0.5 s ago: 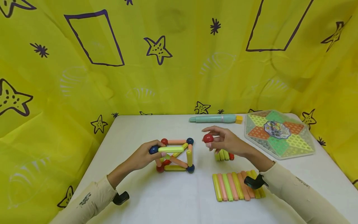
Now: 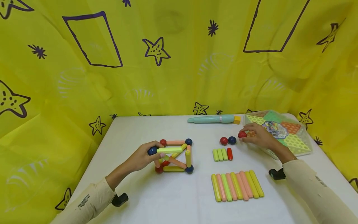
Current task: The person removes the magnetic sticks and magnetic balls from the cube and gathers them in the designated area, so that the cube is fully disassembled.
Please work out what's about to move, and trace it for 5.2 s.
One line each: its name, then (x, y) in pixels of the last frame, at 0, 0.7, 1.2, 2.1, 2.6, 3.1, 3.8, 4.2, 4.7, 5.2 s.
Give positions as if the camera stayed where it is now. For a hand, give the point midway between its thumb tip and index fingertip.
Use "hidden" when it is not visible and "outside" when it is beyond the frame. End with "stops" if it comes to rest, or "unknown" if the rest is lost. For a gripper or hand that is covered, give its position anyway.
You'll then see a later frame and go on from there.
long yellow magnetic stick: (189, 159) (189, 159) (189, 159) (189, 159) (188, 157) (188, 153) (254, 163) (264, 180) (262, 183) (260, 184)
right hand: (244, 136) (242, 139) (242, 141) (195, 162) (189, 164) (190, 160) (253, 159) (260, 174) (259, 177) (260, 174)

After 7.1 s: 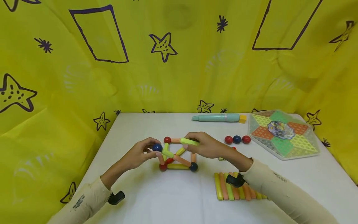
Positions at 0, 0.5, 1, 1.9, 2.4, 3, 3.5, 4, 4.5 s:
long light green magnetic stick: (190, 142) (246, 149) (276, 179) (274, 185) (270, 183) stops
long pink magnetic stick: (182, 161) (182, 161) (182, 161) (182, 161) (182, 161) (182, 161) (180, 160) (181, 154) (192, 156)
right hand: (186, 147) (239, 147) (268, 171) (268, 177) (259, 162) (184, 157) (175, 160) (177, 156) (194, 162)

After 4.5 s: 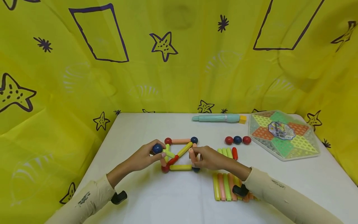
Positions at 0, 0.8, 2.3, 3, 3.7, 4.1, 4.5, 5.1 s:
long pink magnetic stick: (192, 156) (196, 149) (278, 184) (278, 187) (275, 185) stops
right hand: (194, 162) (197, 158) (277, 182) (275, 184) (254, 162) (200, 156) (172, 158) (172, 158)

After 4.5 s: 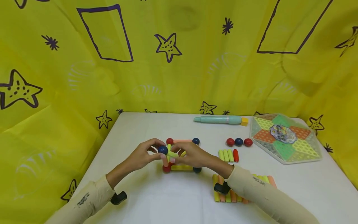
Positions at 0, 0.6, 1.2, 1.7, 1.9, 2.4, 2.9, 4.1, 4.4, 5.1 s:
short light green magnetic stick: (173, 154) (173, 154) (181, 147) (206, 145) (219, 147) (241, 151) (246, 155) (241, 156) stops
left hand: (168, 152) (168, 152) (169, 153) (170, 153) (170, 153) (170, 152) (171, 152) (171, 152) (171, 152) (171, 160)
right hand: (174, 158) (174, 158) (179, 150) (204, 146) (218, 149) (239, 153) (245, 158) (242, 158) (244, 157) (226, 152)

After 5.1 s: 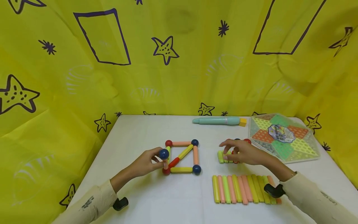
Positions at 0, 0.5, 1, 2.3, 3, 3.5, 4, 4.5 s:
blue magnetic ball: (164, 154) (163, 153) (163, 154) (217, 133) (220, 141) stops
left hand: (170, 162) (170, 171) stops
right hand: (225, 153) (178, 153) (164, 157) (217, 136) (222, 144) (221, 143) (202, 142) (168, 165)

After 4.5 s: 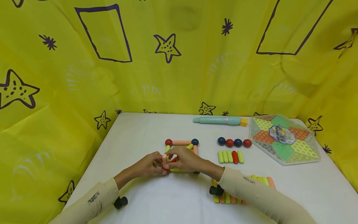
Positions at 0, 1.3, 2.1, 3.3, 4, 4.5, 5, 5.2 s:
long pink magnetic stick: (166, 162) (239, 163) (281, 190) (278, 179) (278, 179) (278, 179) (278, 179) hidden
right hand: (168, 165) (237, 155) (279, 182) (199, 171) stops

